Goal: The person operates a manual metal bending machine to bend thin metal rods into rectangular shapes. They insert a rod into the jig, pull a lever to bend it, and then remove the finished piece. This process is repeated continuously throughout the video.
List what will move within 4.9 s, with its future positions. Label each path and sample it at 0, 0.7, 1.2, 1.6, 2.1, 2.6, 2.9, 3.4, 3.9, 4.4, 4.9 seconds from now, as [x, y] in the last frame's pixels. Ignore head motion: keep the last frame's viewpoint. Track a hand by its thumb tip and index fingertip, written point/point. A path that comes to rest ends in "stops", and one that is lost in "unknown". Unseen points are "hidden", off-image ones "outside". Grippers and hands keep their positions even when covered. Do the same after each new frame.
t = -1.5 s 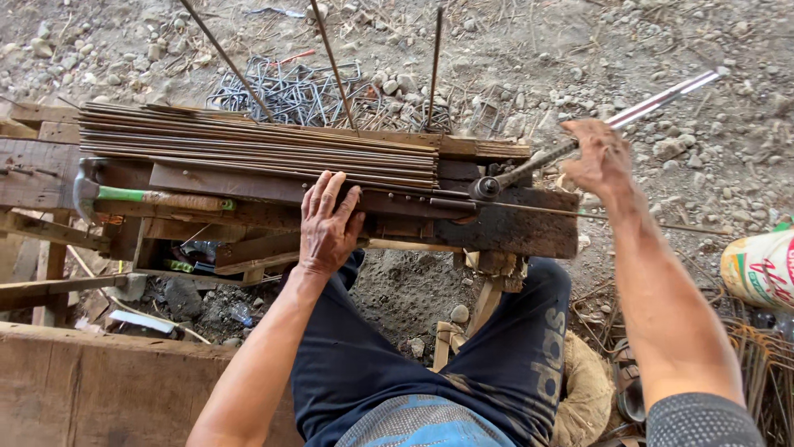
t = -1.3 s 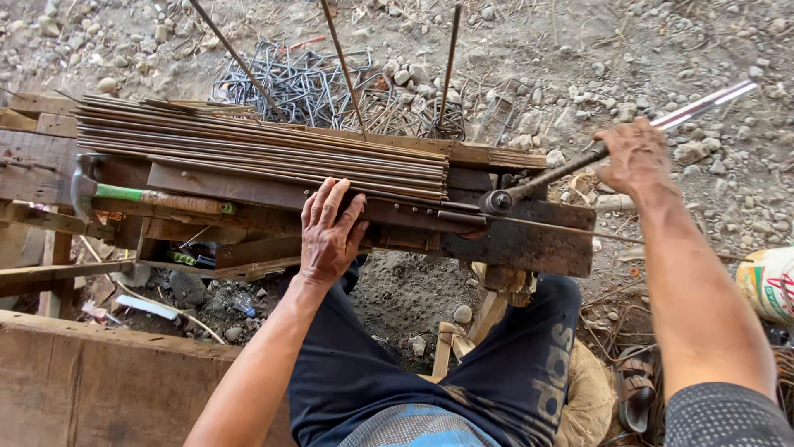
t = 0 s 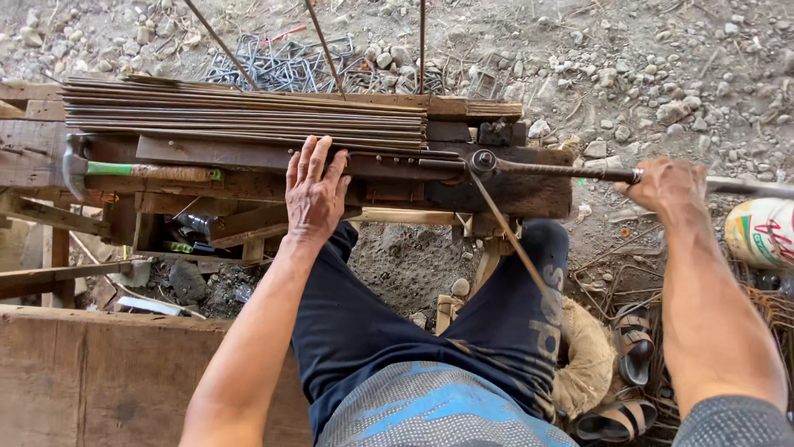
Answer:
thin metal rod: [494, 209] [479, 236] [465, 255] [442, 255] [459, 253] [457, 255] [456, 267] [466, 313] [411, 238] [402, 197] [424, 208]
bending lever with chrome handle: [633, 176] [629, 205] [629, 238] [611, 281] [623, 250] [626, 243] [617, 245] [618, 243] [683, 178] stops
left hand: [347, 177]/[344, 150] [521, 384]/[515, 377] [474, 388]/[469, 387] [416, 389]/[421, 387] [468, 402]/[464, 400] [455, 408]/[458, 402] [448, 425]/[456, 414] [484, 431]/[482, 426] [482, 382]/[475, 378] [379, 250]/[377, 230] [382, 155]/[396, 135]
right hand: [611, 186]/[646, 185] [611, 208]/[641, 210] [605, 232]/[640, 235] [588, 268]/[617, 286] [608, 245]/[632, 249] [598, 232]/[629, 224] [585, 225]/[609, 224] [591, 223]/[608, 224] [440, 300]/[424, 268] [445, 296]/[437, 276] [484, 292]/[473, 274]

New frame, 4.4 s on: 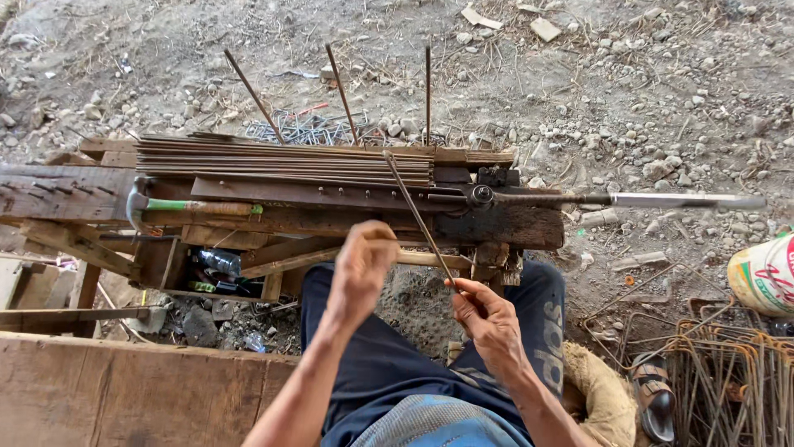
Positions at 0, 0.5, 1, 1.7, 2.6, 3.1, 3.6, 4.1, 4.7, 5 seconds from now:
thin metal rod: [416, 214] [434, 213] [530, 151] [498, 169] [532, 151] [514, 215] [503, 244] [503, 208] [490, 208] [490, 206]
left hand: [398, 252]/[395, 236] [404, 161]/[413, 151] [436, 139]/[440, 153] [424, 135]/[425, 160] [430, 202]/[440, 216] [423, 231]/[432, 223] [409, 215]/[415, 199] [415, 241]/[421, 239] [411, 257]/[416, 232] [407, 257]/[414, 229]
right hand: [454, 299]/[446, 283] [488, 293]/[478, 278] [601, 163]/[587, 158] [578, 205]/[589, 219] [621, 194]/[616, 201] [617, 229]/[610, 235] [590, 252]/[589, 249] [590, 239]/[587, 239] [556, 228]/[559, 230] [566, 229]/[570, 233]

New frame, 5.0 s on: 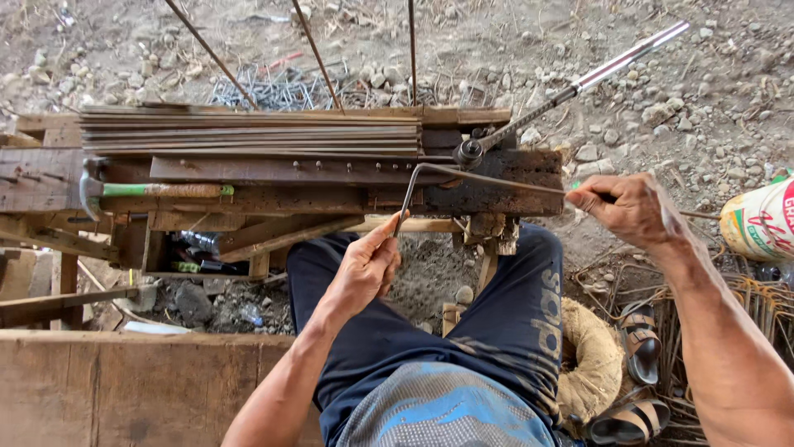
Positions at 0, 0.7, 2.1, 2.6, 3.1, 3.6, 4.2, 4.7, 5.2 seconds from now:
thin metal rod: [484, 179] [468, 164] [462, 164] [461, 170] [456, 167] [458, 170] stops
bending lever with chrome handle: [574, 89] [574, 89] [566, 89] [583, 99] [592, 112] [617, 198] [609, 247] [615, 239] [612, 248]
left hand: [395, 242]/[401, 210] [404, 224]/[401, 194] [397, 224]/[397, 196] [400, 231]/[396, 200] [407, 253]/[391, 215] [400, 260]/[407, 241] [398, 257]/[407, 238] [400, 260]/[411, 250] [458, 309]/[460, 315]
right hand: [567, 200]/[571, 203] [525, 162]/[536, 179] [562, 123]/[543, 101] [581, 118]/[588, 114] [586, 131]/[595, 127] [591, 200]/[624, 215] [586, 243]/[611, 254] [588, 235]/[609, 239] [591, 244]/[613, 256]

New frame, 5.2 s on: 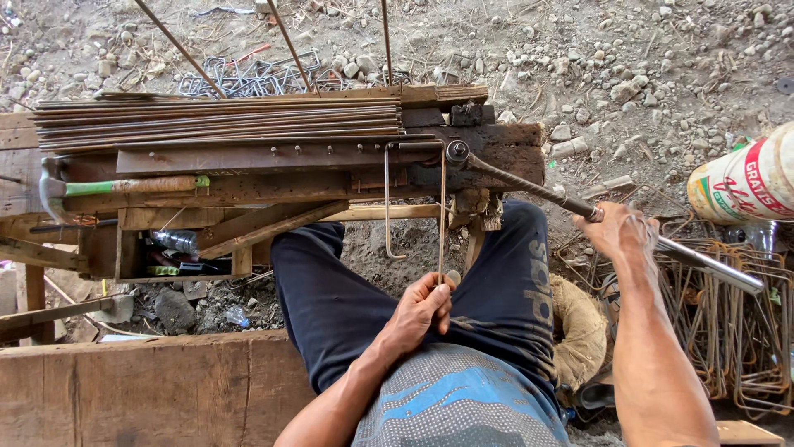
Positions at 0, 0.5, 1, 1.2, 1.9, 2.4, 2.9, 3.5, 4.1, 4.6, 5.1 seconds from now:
thin metal rod: [443, 149] [440, 149] [441, 145] [439, 145] [438, 140] [436, 138] [425, 131] [413, 156] [412, 167] [389, 167] [376, 145]
bending lever with chrome handle: [593, 214] [591, 222] [594, 204] [595, 202] [551, 42] stops
left hand: [449, 286]/[452, 291] [441, 286]/[444, 292] [461, 291]/[466, 286] [465, 291]/[468, 287] [462, 219]/[486, 244] [378, 170]/[382, 158] [369, 103]/[376, 101] [345, 197]/[368, 191] [342, 204]/[358, 193] [346, 214]/[333, 183] [329, 182]/[327, 157]
right hand: [572, 215]/[593, 225] [569, 225]/[591, 239] [574, 207]/[594, 219] [574, 205]/[595, 214] [511, 242]/[504, 205] [484, 151]/[481, 147] [449, 56]/[453, 71] [602, 126]/[590, 124] [584, 143]/[562, 147] [537, 154]/[519, 157] [503, 132]/[489, 136]

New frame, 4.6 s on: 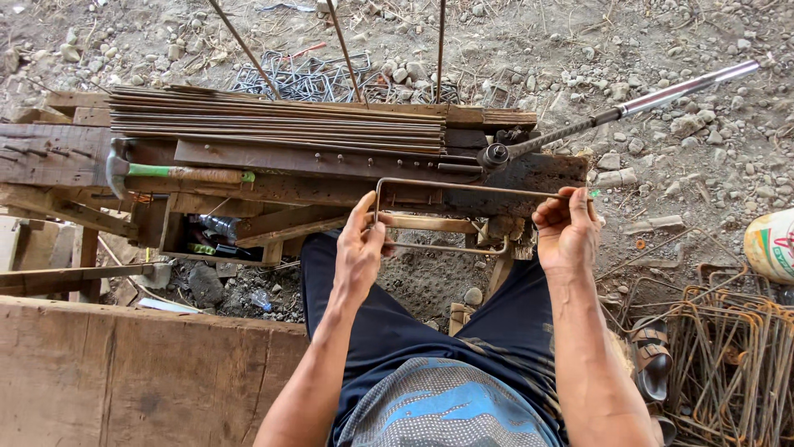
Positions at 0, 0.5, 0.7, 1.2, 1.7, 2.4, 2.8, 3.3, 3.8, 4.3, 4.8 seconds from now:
thin metal rod: [428, 184] [418, 160] [422, 159] [419, 160] [416, 166] [414, 160] [414, 159] [418, 160] stops
bending lever with chrome handle: [619, 112] [619, 112] [619, 112] [619, 112] [607, 81] [609, 83] [628, 85] [670, 183] [681, 285] [657, 302] [661, 255]
left hand: [380, 226]/[372, 193] [368, 191]/[368, 165] [368, 191]/[368, 165] [367, 193]/[367, 165] [365, 198]/[362, 169] [381, 193]/[371, 168] [476, 225]/[464, 228] stops
right hand: [584, 190]/[564, 190] [551, 161]/[534, 164] [544, 161]/[528, 169] [597, 143]/[587, 148] [606, 119]/[594, 112] [604, 123]/[627, 125] [610, 131]/[627, 127] [627, 195]/[653, 198] [625, 253]/[641, 267] [617, 275]/[634, 285] [613, 254]/[641, 261]

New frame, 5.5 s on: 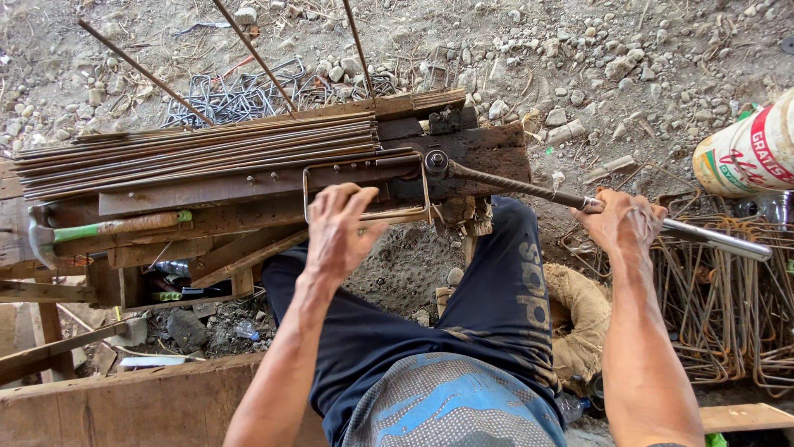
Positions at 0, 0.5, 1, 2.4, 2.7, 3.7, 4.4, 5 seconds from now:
thin metal rod: [362, 161] [361, 163] [322, 139] [399, 217] [398, 217] [399, 211] [408, 214] [412, 212]
bending lever with chrome handle: [591, 205] [593, 197] [590, 189] [583, 147] [569, 111] [539, 76] [532, 73] [564, 116]
left hand: [385, 225]/[374, 189] [335, 229]/[336, 164] [296, 147]/[310, 143] [440, 274]/[421, 217] [438, 276]/[422, 222] [447, 257]/[416, 212] [436, 230]/[379, 180] [434, 224]/[373, 174]
right hand: [568, 212]/[595, 214] [573, 203]/[591, 202] [574, 195]/[590, 197] [567, 150]/[598, 159] [564, 119]/[587, 123] [538, 81]/[547, 82] [535, 84]/[545, 80] [544, 113]/[580, 124]

